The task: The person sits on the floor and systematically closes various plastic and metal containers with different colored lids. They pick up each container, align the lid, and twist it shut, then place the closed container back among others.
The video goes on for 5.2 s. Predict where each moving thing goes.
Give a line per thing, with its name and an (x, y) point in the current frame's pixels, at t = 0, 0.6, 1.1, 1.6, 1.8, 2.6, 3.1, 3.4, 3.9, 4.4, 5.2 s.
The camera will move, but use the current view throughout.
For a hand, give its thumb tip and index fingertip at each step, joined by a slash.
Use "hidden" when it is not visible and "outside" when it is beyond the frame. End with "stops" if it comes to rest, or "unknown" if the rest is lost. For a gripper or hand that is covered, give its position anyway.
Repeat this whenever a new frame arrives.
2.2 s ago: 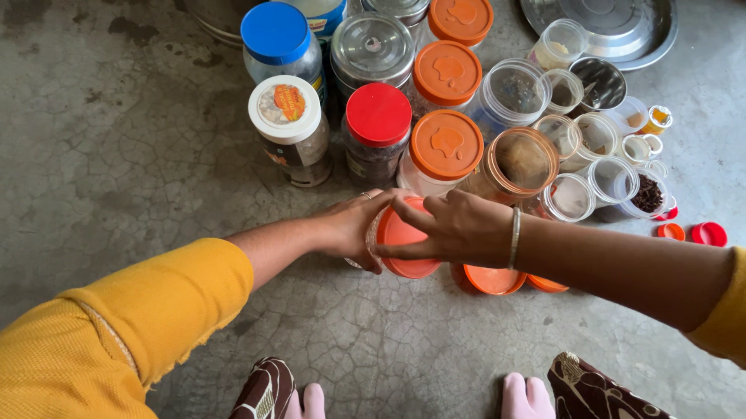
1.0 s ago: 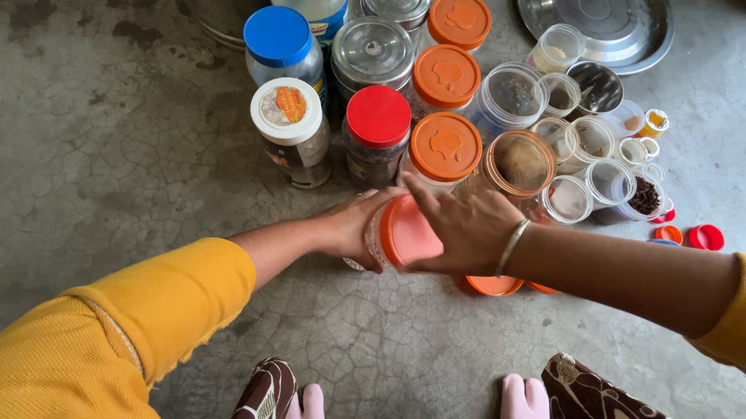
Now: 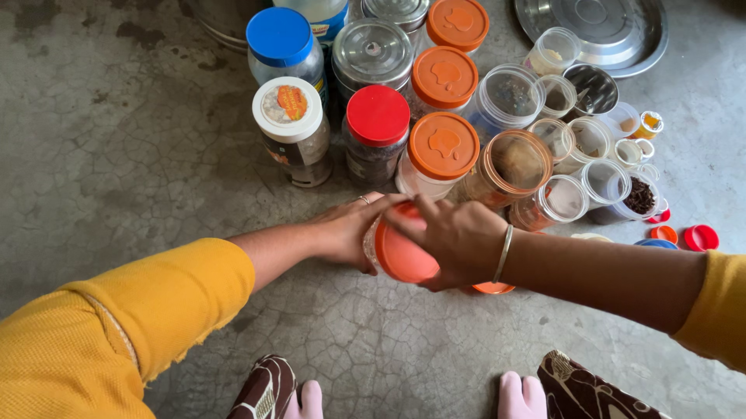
clear plastic jar of brown grains: (373, 242) (373, 241) (373, 240) (371, 240) (372, 237) (373, 241) (369, 251) (377, 250) (473, 193) (560, 62) (507, 68)
plain red-orange screw lid: (410, 242) (408, 241) (409, 239) (406, 240) (408, 236) (408, 239) (405, 247) (415, 246) (506, 154) outside (532, 29)
left hand: (372, 277)/(406, 196) (376, 278)/(403, 192) (373, 274)/(405, 194) (371, 274)/(405, 189) (373, 274)/(406, 196) (376, 278)/(406, 193) (388, 287)/(395, 204) (399, 291)/(405, 198) (511, 222)/(481, 104) (606, 66)/outside (513, 64)/(539, 9)
right hand: (427, 288)/(389, 208) (432, 294)/(374, 251) (425, 261)/(366, 240) (420, 257)/(415, 193) (423, 281)/(365, 216) (420, 285)/(383, 207) (419, 292)/(389, 213) (425, 295)/(403, 207) (501, 212)/(519, 102) (572, 52)/outside (507, 63)/(554, 14)

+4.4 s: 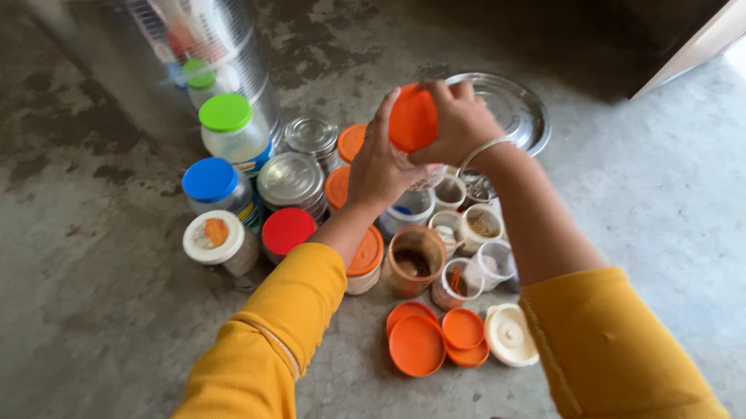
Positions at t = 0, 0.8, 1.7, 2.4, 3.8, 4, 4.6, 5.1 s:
clear plastic jar of brown grains: (420, 161) (413, 153) (403, 170) stops
plain red-orange screw lid: (415, 118) (419, 127) (405, 145) stops
clear jar with seeds and blue scoop: (407, 209) (407, 209) (412, 201) (417, 194) (322, 267) (306, 281) (302, 338) (304, 337)
left hand: (437, 167)/(391, 93) (406, 157)/(415, 116) (395, 171)/(394, 158) (385, 181)/(385, 174) (313, 227)/(324, 217) (305, 247)/(317, 233) (298, 310)/(319, 285) (302, 315)/(320, 291)
right hand: (412, 158)/(423, 80) (402, 156)/(431, 117) (408, 166)/(438, 151) (437, 181)/(435, 173) (363, 223)/(364, 213) (350, 241)/(352, 227) (349, 307)/(346, 287) (346, 320)/(344, 298)

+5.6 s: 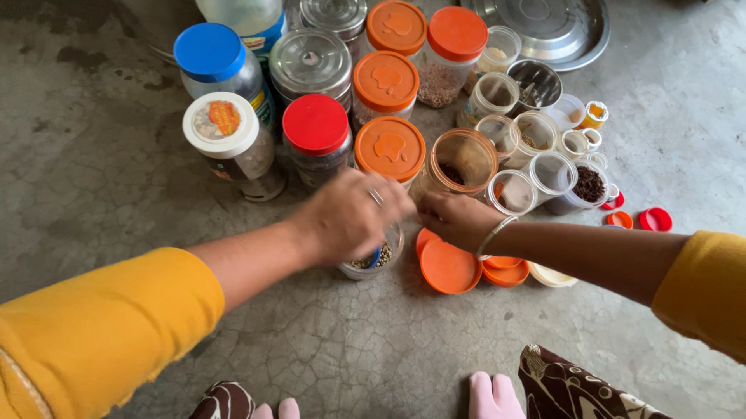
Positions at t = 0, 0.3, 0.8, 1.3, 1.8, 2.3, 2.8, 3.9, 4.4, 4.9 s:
clear jar with seeds and blue scoop: (373, 253) (373, 253) (373, 253) (373, 253) (373, 253) (359, 234) (367, 233) (359, 228) (349, 231) (349, 222)
orange screw lid with embossed apple: (450, 265) (450, 265) (442, 270) (445, 280) (404, 214) (405, 215) (413, 219) (403, 228) (394, 231) (394, 218)
left hand: (373, 229)/(399, 204) (416, 305)/(431, 290) (405, 313)/(416, 298) (455, 269)/(444, 240) (386, 192)/(378, 178) (360, 282)/(348, 193) (382, 275)/(374, 190) (373, 269)/(388, 184) (366, 267)/(385, 189) (368, 260)/(377, 174)
right hand: (416, 219)/(422, 211) (481, 271)/(471, 264) (490, 285)/(475, 275) (461, 276)/(466, 261) (404, 266)/(388, 174) (394, 263)/(397, 174) (401, 258)/(406, 177) (408, 254)/(411, 175) (396, 225)/(411, 183) (389, 262)/(386, 172)

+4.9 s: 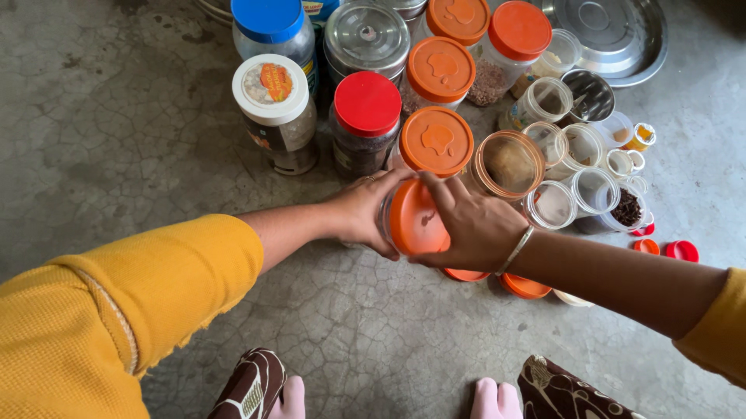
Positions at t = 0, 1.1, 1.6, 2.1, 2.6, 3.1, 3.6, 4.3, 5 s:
right hand: (418, 263)/(426, 172) (434, 239)/(387, 231) (410, 259)/(435, 171) (402, 257)/(430, 165) (429, 238)/(376, 228) (428, 238)/(382, 244) (426, 242)/(380, 233) (398, 259)/(443, 171) (405, 268)/(413, 177)

